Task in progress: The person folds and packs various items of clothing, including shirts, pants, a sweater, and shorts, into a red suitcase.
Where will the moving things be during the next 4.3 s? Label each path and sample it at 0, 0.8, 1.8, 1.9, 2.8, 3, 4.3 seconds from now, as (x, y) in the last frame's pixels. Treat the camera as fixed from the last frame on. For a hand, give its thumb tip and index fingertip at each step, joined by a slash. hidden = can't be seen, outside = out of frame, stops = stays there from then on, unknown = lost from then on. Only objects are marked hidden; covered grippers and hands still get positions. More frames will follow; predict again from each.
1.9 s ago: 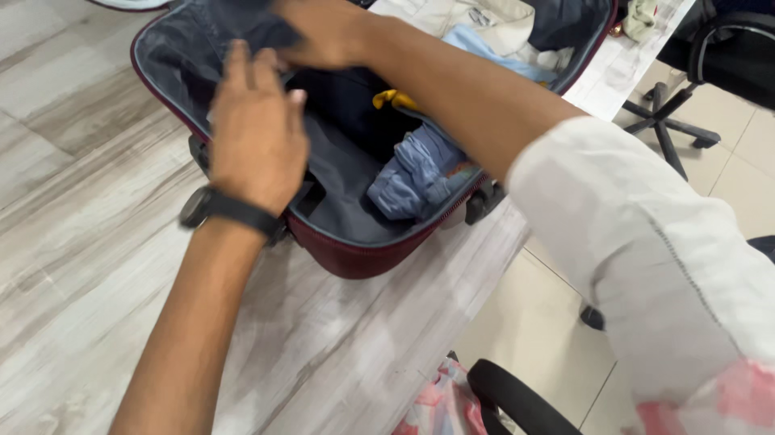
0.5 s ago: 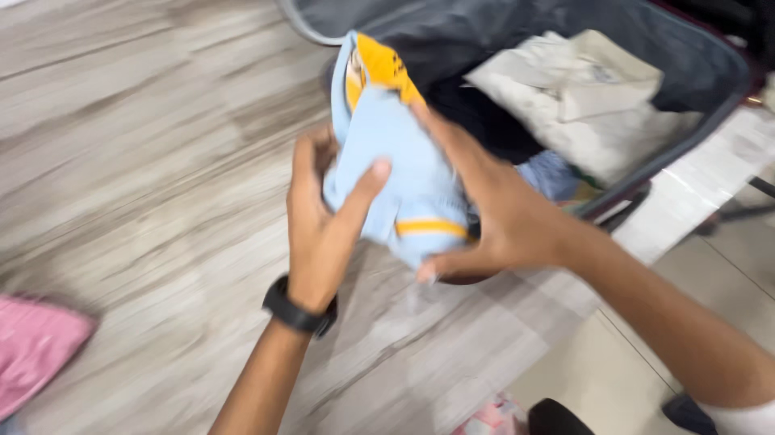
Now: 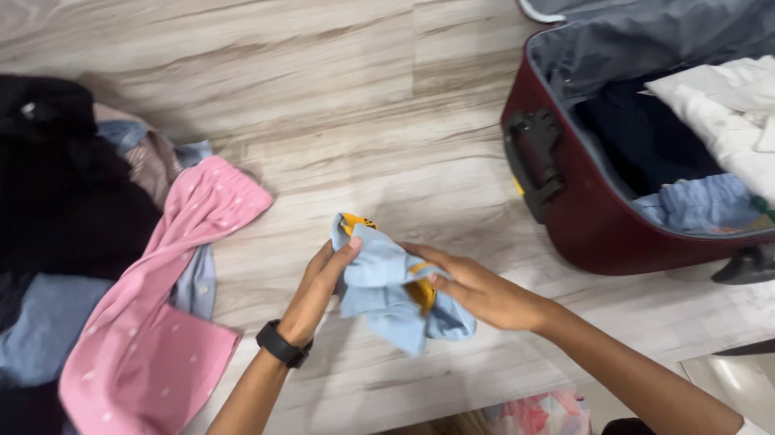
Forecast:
light blue sweater with yellow bear sleeves: (394, 284) (357, 272) (355, 256) (355, 256) (363, 271) (364, 268) (543, 164)
left hand: (354, 245)/(363, 242) (301, 277)/(292, 251) (368, 280)/(350, 260) (369, 282)/(345, 261) (358, 268)/(347, 238) (406, 284)/(394, 246) (537, 244)/(503, 175)
right hand: (428, 281)/(411, 240) (449, 197)/(467, 169) (374, 274)/(373, 237) (382, 285)/(382, 248) (479, 226)/(474, 225) (489, 225)/(482, 220) (612, 156)/(590, 122)

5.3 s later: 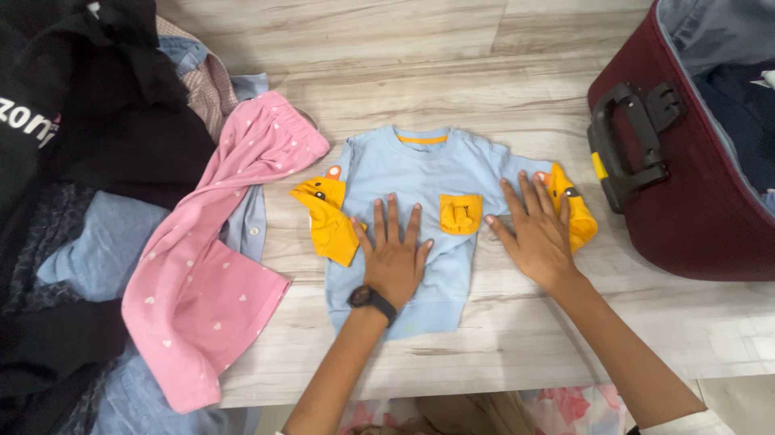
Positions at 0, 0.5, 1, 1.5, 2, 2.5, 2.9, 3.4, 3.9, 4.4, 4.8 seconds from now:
light blue sweater with yellow bear sleeves: (412, 224) (394, 208) (404, 212) (409, 241) (399, 248) (406, 255) (428, 245) (398, 224) (395, 226) (254, 183) (164, 190)
pink pants with white hearts: (208, 251) (208, 251) (208, 251) (208, 251) (208, 251) (208, 251) (208, 251) (208, 251) (208, 251) (208, 251) (242, 273)
left hand: (429, 241)/(412, 204) (400, 210)/(390, 179) (400, 210)/(388, 179) (414, 249)/(398, 213) (327, 229)/(310, 219) (416, 262)/(348, 230) (484, 285)/(432, 228) (339, 268)/(349, 240) (411, 286)/(389, 203) (242, 244)/(237, 186) (204, 237)/(170, 185)
right hand: (490, 218)/(510, 181) (441, 242)/(460, 230) (486, 237)/(499, 237) (520, 207)/(547, 179) (480, 243)/(482, 199) (436, 211)/(452, 169) (376, 209)/(415, 147) (440, 159)/(461, 149) (433, 163)/(440, 155) (289, 118)/(299, 113) (223, 181)/(253, 128)

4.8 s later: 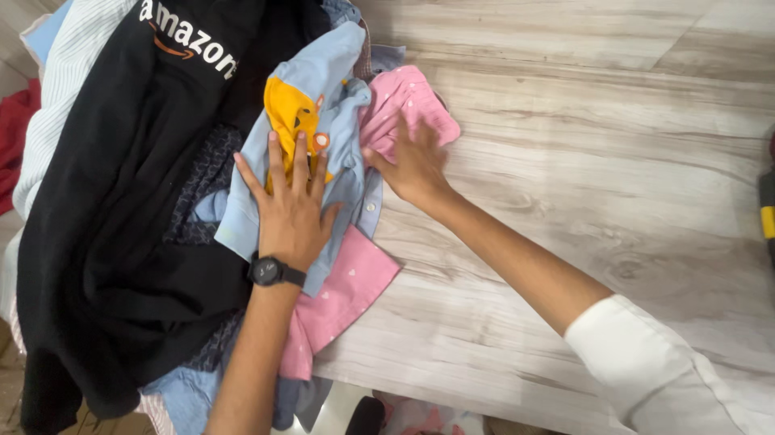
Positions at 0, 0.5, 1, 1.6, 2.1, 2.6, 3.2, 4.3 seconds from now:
light blue sweater with yellow bear sleeves: (303, 151) (307, 153) (307, 158) (316, 173) stops
patchwork shorts with blue trim: outside outside outside outside outside outside outside (717, 274)
pink pants with white hearts: (357, 248) (357, 256) (367, 261) stops
left hand: (335, 206)/(320, 150) (348, 204)/(330, 158) (341, 202)/(330, 166) (473, 236)/(479, 201) outside outside outside (665, 272)/(710, 246)
right hand: (359, 154)/(397, 107) (342, 144)/(373, 106) (366, 178)/(376, 134) (601, 300)/(589, 255) outside outside outside (731, 313)/outside

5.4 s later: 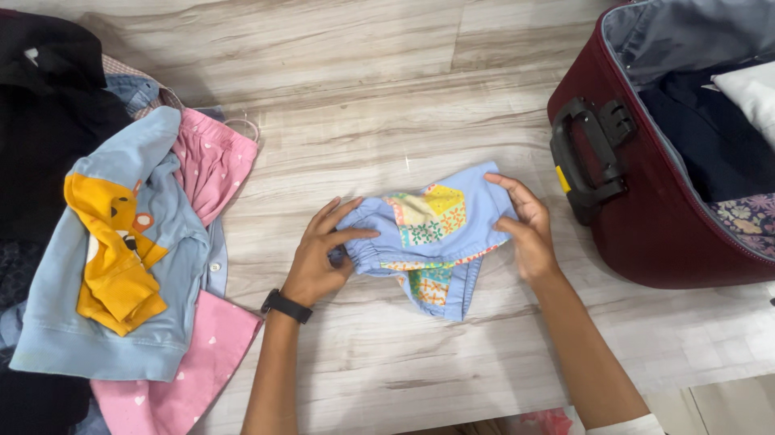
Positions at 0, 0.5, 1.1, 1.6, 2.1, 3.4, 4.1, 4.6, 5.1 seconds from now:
patchwork shorts with blue trim: (426, 236) (422, 246) (404, 267) (413, 263) (421, 255) (355, 263) (292, 262) (20, 211) (194, 222)
left hand: (345, 262)/(374, 231) (358, 241)/(358, 223) (323, 217)/(335, 222) (324, 220)/(326, 205) (409, 273)/(402, 232) (363, 231)/(320, 199) (289, 266)/(255, 231) (58, 268)/outside (211, 225)/(209, 192)
right hand: (496, 226)/(488, 179) (464, 266)/(465, 196) (467, 241)/(459, 221) (508, 201)/(497, 200) (454, 232)/(456, 201) (347, 316)/(357, 247) (322, 322)/(302, 290) (309, 346)/(285, 298) (331, 306)/(321, 260)

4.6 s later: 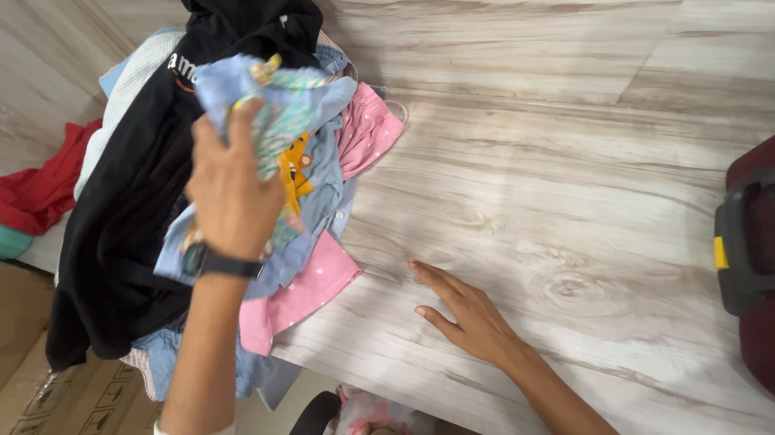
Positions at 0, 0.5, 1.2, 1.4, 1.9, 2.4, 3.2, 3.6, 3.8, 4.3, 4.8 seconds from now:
patchwork shorts with blue trim: (266, 133) (351, 179) (344, 185) stops
dark floral shorts: outside outside outside outside outside outside outside (575, 238) (580, 233) (572, 256) (582, 248)
left hand: (281, 178)/(262, 108) (366, 185)/(374, 158) (419, 202)/(427, 175) (524, 220)/(540, 186) outside outside outside (525, 220)/(513, 207) (560, 265)/(560, 220) (537, 263)/(541, 251) (491, 206)/(485, 189)
right hand: (417, 311)/(411, 263) (443, 287)/(447, 244) (529, 251)/(538, 223) (613, 257)/(623, 228) (676, 270)/(694, 250) (682, 274)/(692, 259) (652, 273)/(666, 249) (632, 273)/(645, 253) (624, 276)/(650, 238) (611, 278)/(619, 259) (667, 267)/(654, 256)

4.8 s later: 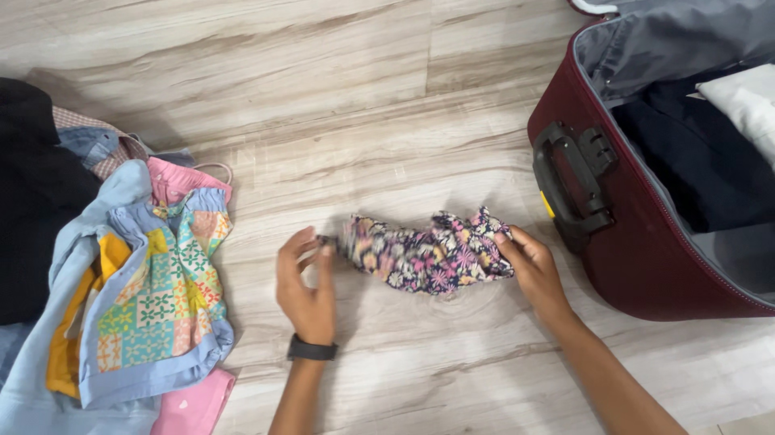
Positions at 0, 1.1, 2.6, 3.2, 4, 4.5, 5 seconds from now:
dark floral shorts: (426, 254) (448, 266) (409, 271) (413, 264) (398, 297) (457, 295) (410, 282)
left hand: (326, 251)/(313, 235) (455, 325)/(456, 314) (324, 260)/(321, 231) (418, 294)/(401, 261) (361, 255)/(323, 235) (516, 293)/(488, 242) (438, 321)/(462, 297)
right hand: (497, 238)/(486, 230) (507, 241)/(513, 220) (470, 277)/(459, 267) (470, 268)/(453, 249) (461, 277)/(455, 259) (527, 226)/(512, 216) (475, 260)/(459, 242)

